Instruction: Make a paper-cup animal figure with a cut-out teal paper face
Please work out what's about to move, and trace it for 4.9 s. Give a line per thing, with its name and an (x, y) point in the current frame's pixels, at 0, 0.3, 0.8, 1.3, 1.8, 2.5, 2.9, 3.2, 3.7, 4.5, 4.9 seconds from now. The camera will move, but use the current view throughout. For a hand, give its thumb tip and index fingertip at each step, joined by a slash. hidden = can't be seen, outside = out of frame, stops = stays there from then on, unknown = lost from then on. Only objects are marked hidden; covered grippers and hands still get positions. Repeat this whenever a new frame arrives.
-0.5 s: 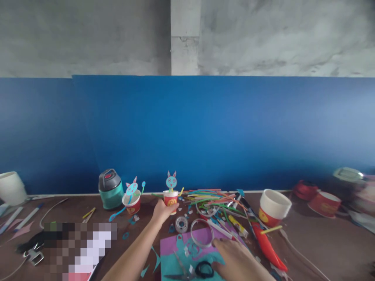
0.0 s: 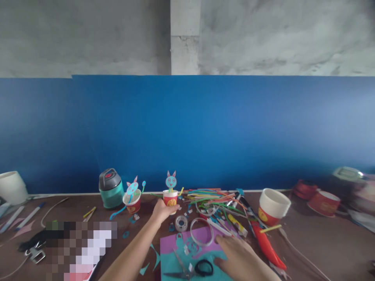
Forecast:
right hand: (220, 260)/(213, 246) (224, 243)/(219, 239) (220, 230)/(211, 225) (197, 246)/(193, 231) (204, 241)/(200, 244) (203, 243)/(202, 245) (208, 244)/(201, 241) (214, 228)/(209, 226) (224, 231)/(220, 228) (222, 235)/(219, 229) (222, 234)/(219, 228)

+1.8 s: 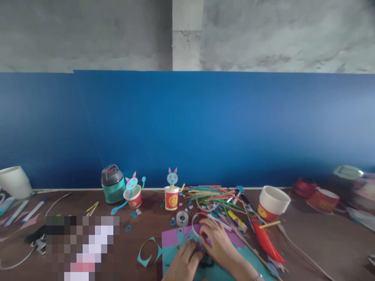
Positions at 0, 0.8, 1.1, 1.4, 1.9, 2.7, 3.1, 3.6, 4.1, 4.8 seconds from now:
left hand: outside/(203, 254) outside/(204, 254) (186, 273)/(202, 254) (188, 257)/(193, 259) outside/(203, 259) outside/(203, 252) outside/(203, 252) outside/(204, 253) (189, 276)/(200, 245) (166, 275)/(180, 273)
right hand: (204, 236)/(200, 238) (203, 237)/(202, 239) (207, 239)/(201, 235) (214, 223)/(209, 222) (224, 226)/(219, 223) (222, 230)/(219, 224) (221, 229)/(218, 223) (221, 229)/(218, 224) (207, 237)/(202, 233) (184, 237)/(182, 237)

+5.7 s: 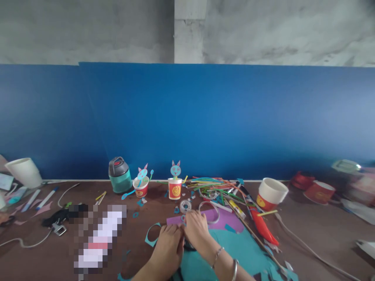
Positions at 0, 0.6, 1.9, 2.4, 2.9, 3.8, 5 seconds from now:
thin white tape ring: (209, 212) (209, 212) (205, 207) (194, 210) (194, 210) (194, 212) (190, 220)
left hand: (178, 241)/(184, 239) (176, 215)/(182, 226) (179, 221)/(183, 217) (185, 233)/(185, 212) (185, 231)/(189, 214) (185, 231)/(190, 219) (178, 222)/(178, 227)
right hand: (185, 224)/(184, 223) (183, 225)/(184, 229) (203, 215)/(202, 216) (193, 223)/(189, 222) (192, 221)/(190, 227) (191, 221)/(188, 224) (191, 219)/(187, 227)

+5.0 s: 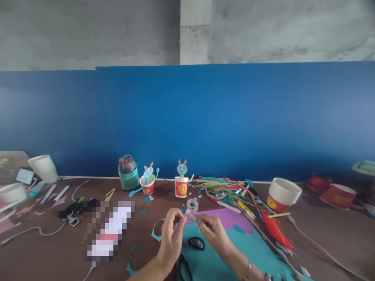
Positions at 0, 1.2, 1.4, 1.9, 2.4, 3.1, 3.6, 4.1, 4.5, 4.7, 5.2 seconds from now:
thin white tape ring: (197, 216) (220, 210) stops
small teal paper circle: (185, 216) (200, 216) (196, 219) (198, 215) (196, 213) (198, 213) (199, 214) (197, 215) stops
left hand: (185, 218)/(185, 223) (192, 208)/(202, 211) (190, 206)/(198, 204) (192, 208)/(199, 205) (194, 212)/(196, 210) (195, 215)/(195, 205) (199, 217)/(199, 219) (196, 213)/(197, 218) stops
right hand: (198, 216)/(194, 225) (206, 209)/(205, 213) (209, 212)/(207, 213) (200, 216)/(197, 211) (201, 212)/(200, 215) (200, 213)/(200, 207) (200, 211)/(203, 219) (201, 213)/(199, 216) (199, 214)/(196, 217) (200, 214)/(197, 218) (207, 207)/(207, 214)

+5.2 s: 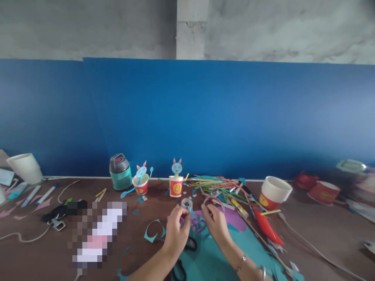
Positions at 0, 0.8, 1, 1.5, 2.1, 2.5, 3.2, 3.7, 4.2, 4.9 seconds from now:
small teal paper circle: (190, 212) (193, 212) (193, 211) (193, 174) (187, 173) stops
left hand: (188, 215)/(190, 219) (188, 211)/(189, 217) (189, 211)/(189, 217) (184, 207)/(185, 207) (185, 209)/(186, 209) (185, 209)/(186, 209) (184, 208)/(186, 209) (185, 208)/(186, 209) (178, 205)/(181, 206) (173, 206)/(176, 204)
right hand: (201, 206)/(201, 213) (195, 210)/(193, 214) (195, 210)/(194, 212) (194, 175)/(195, 180) (188, 173)/(190, 175) (187, 174)/(190, 174) (186, 173)/(191, 170) (187, 173)/(191, 169) (193, 175)/(192, 170) (187, 216)/(186, 218)

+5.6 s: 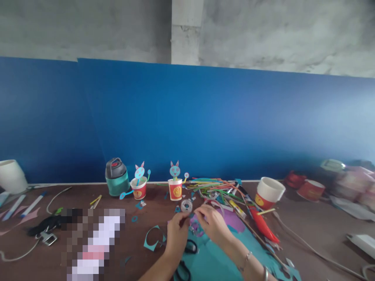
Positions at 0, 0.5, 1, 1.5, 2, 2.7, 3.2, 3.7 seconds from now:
thin white tape ring: (214, 210) (206, 205) (203, 208) (201, 209) (200, 212) (209, 206) (214, 212) (214, 212)
left hand: (188, 219)/(191, 215) (186, 217)/(183, 216) (196, 223)/(198, 210) (192, 219)/(191, 207) (193, 220)/(196, 222) (188, 210)/(188, 216) (187, 209)/(190, 216) (181, 205)/(187, 203)
right hand: (199, 212)/(196, 219) (207, 213)/(205, 215) (201, 216)/(199, 218) (199, 218)/(197, 221) (199, 221)/(198, 226) (204, 212)/(204, 217) (195, 214)/(195, 217) (204, 217)/(203, 219)

